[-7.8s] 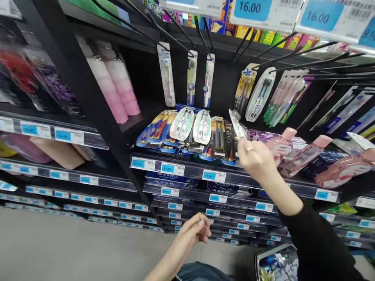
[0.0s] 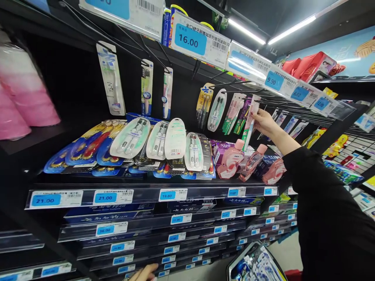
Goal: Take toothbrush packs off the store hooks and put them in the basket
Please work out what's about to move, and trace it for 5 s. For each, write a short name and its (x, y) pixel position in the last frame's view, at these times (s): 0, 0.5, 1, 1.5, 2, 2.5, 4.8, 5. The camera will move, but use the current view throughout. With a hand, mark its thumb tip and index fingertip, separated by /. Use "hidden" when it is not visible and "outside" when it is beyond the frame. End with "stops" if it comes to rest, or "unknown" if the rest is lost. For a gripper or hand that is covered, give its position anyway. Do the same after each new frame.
pink mouthwash bottle: (230, 160) (230, 160) (237, 155) (242, 160) (259, 164) (264, 160) (257, 164) (257, 164)
pink mouthwash bottle: (252, 164) (252, 161) (258, 164) (257, 159) (265, 160) (272, 166) (263, 164) (264, 163)
pink mouthwash bottle: (274, 172) (274, 172) (274, 172) (274, 172) (274, 172) (281, 168) (273, 167) (274, 166)
purple toothpaste box: (223, 148) (223, 148) (223, 148) (223, 148) (223, 148) (223, 148) hidden (234, 148)
right hand: (248, 113)/(250, 114) (264, 153)/(258, 149) (270, 153)/(262, 150) (269, 149)/(261, 143) (270, 147)/(260, 143) (284, 155)/(283, 154) (263, 146)/(265, 144) (270, 145)/(274, 148)

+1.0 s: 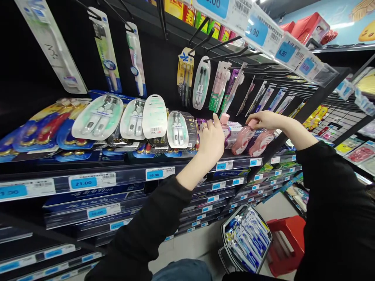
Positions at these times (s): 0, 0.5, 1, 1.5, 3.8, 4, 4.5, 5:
pink mouthwash bottle: (221, 131) (227, 136) (244, 139) (249, 135) (242, 139) (242, 140) (239, 134) (240, 136)
pink mouthwash bottle: (243, 139) (243, 135) (250, 135) (256, 140) (248, 139) (249, 138) (258, 137) (252, 136)
purple toothpaste box: (230, 127) (230, 127) (230, 127) (230, 127) hidden (218, 124) stops
left hand: (219, 136)/(215, 117) (228, 137)/(223, 128) (248, 139)/(245, 128) (251, 142)/(243, 125) unknown
right hand: (254, 128)/(247, 125) (253, 123)/(246, 119) (255, 121)/(245, 118) (267, 129)/(267, 128) (248, 121)/(250, 119) (254, 119)/(258, 122) (273, 119)/(273, 123) (264, 116)/(263, 119)

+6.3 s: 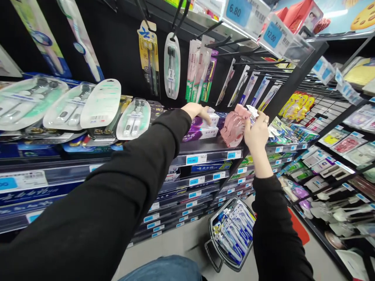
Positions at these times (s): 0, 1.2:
right hand: (248, 119)/(255, 113) (204, 209)/(201, 205)

